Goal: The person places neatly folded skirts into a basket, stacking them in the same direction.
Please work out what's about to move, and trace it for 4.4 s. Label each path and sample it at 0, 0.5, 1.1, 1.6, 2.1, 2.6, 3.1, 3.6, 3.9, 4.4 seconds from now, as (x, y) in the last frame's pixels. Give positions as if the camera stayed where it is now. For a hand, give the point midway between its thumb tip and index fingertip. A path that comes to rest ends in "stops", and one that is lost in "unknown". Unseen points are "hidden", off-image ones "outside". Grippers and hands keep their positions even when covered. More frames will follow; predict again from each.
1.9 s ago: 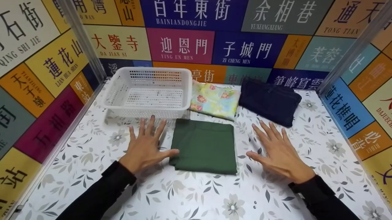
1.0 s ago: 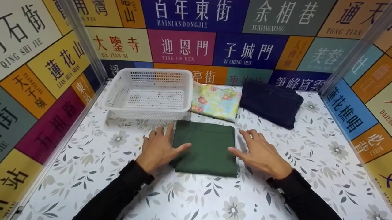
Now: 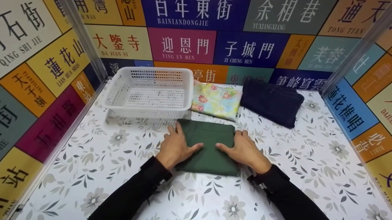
folded dark green skirt: (206, 147) (207, 149) (212, 149) (217, 142) (213, 126) (196, 106) (180, 94) (166, 87) (162, 90) (156, 95)
left hand: (193, 130) (197, 131) (205, 132) (209, 125) (204, 114) (186, 95) (171, 84) (156, 79) (153, 80) (166, 86)
right hand: (231, 134) (229, 134) (233, 133) (239, 126) (237, 113) (220, 93) (204, 85) (187, 85) (184, 87) (200, 88)

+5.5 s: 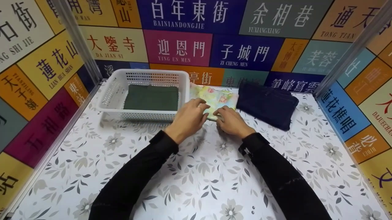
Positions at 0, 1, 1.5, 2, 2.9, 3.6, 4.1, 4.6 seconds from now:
folded pastel floral skirt: (213, 101) (213, 118) (215, 131) (215, 139) (216, 139) (214, 142) (214, 143) (218, 140)
left hand: (212, 108) (207, 126) (206, 140) (207, 148) (191, 132) (199, 133) (203, 135) (203, 132)
right hand: (219, 114) (225, 129) (228, 141) (229, 147) (247, 128) (240, 131) (234, 134) (236, 131)

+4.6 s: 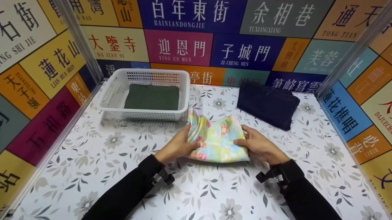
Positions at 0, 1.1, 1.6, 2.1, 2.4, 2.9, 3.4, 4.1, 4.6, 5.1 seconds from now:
folded pastel floral skirt: (217, 139) (217, 118) (199, 104) (180, 93) (170, 88) (159, 86) (154, 97) stops
left hand: (203, 131) (196, 105) (180, 93) (163, 83) (152, 79) (142, 78) (138, 83) (161, 92) (180, 100) (203, 108)
right hand: (236, 130) (240, 110) (228, 100) (208, 88) (196, 84) (184, 82) (184, 85) (211, 89) (233, 96) (254, 101)

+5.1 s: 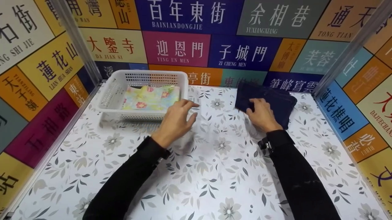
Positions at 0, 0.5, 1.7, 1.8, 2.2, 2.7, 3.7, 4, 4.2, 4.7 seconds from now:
folded navy denim skirt: (266, 104) (265, 105) (248, 115) (245, 115) (241, 119) (232, 125) (218, 138) stops
left hand: (201, 108) (218, 115) (228, 120) (229, 122) (225, 127) (218, 138) (203, 155) (202, 156) (202, 155) (196, 143)
right hand: (252, 101) (254, 108) (241, 124) (239, 125) (236, 131) (230, 139) (215, 157) (215, 155) (219, 148) (249, 123)

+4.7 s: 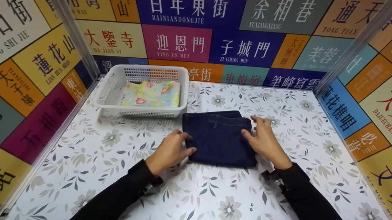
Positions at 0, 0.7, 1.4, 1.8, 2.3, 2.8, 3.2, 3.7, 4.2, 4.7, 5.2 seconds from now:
folded navy denim skirt: (219, 139) (219, 138) (220, 138) (218, 139) (218, 139) (218, 140) (220, 139) (224, 133) (225, 125) (219, 115) (206, 104)
left hand: (197, 141) (197, 135) (198, 132) (203, 133) (205, 134) (208, 134) (208, 131) (211, 123) (212, 113) (204, 103) (191, 93)
right hand: (250, 121) (245, 123) (244, 126) (242, 126) (240, 128) (240, 128) (241, 128) (244, 124) (249, 117) (243, 108) (231, 96)

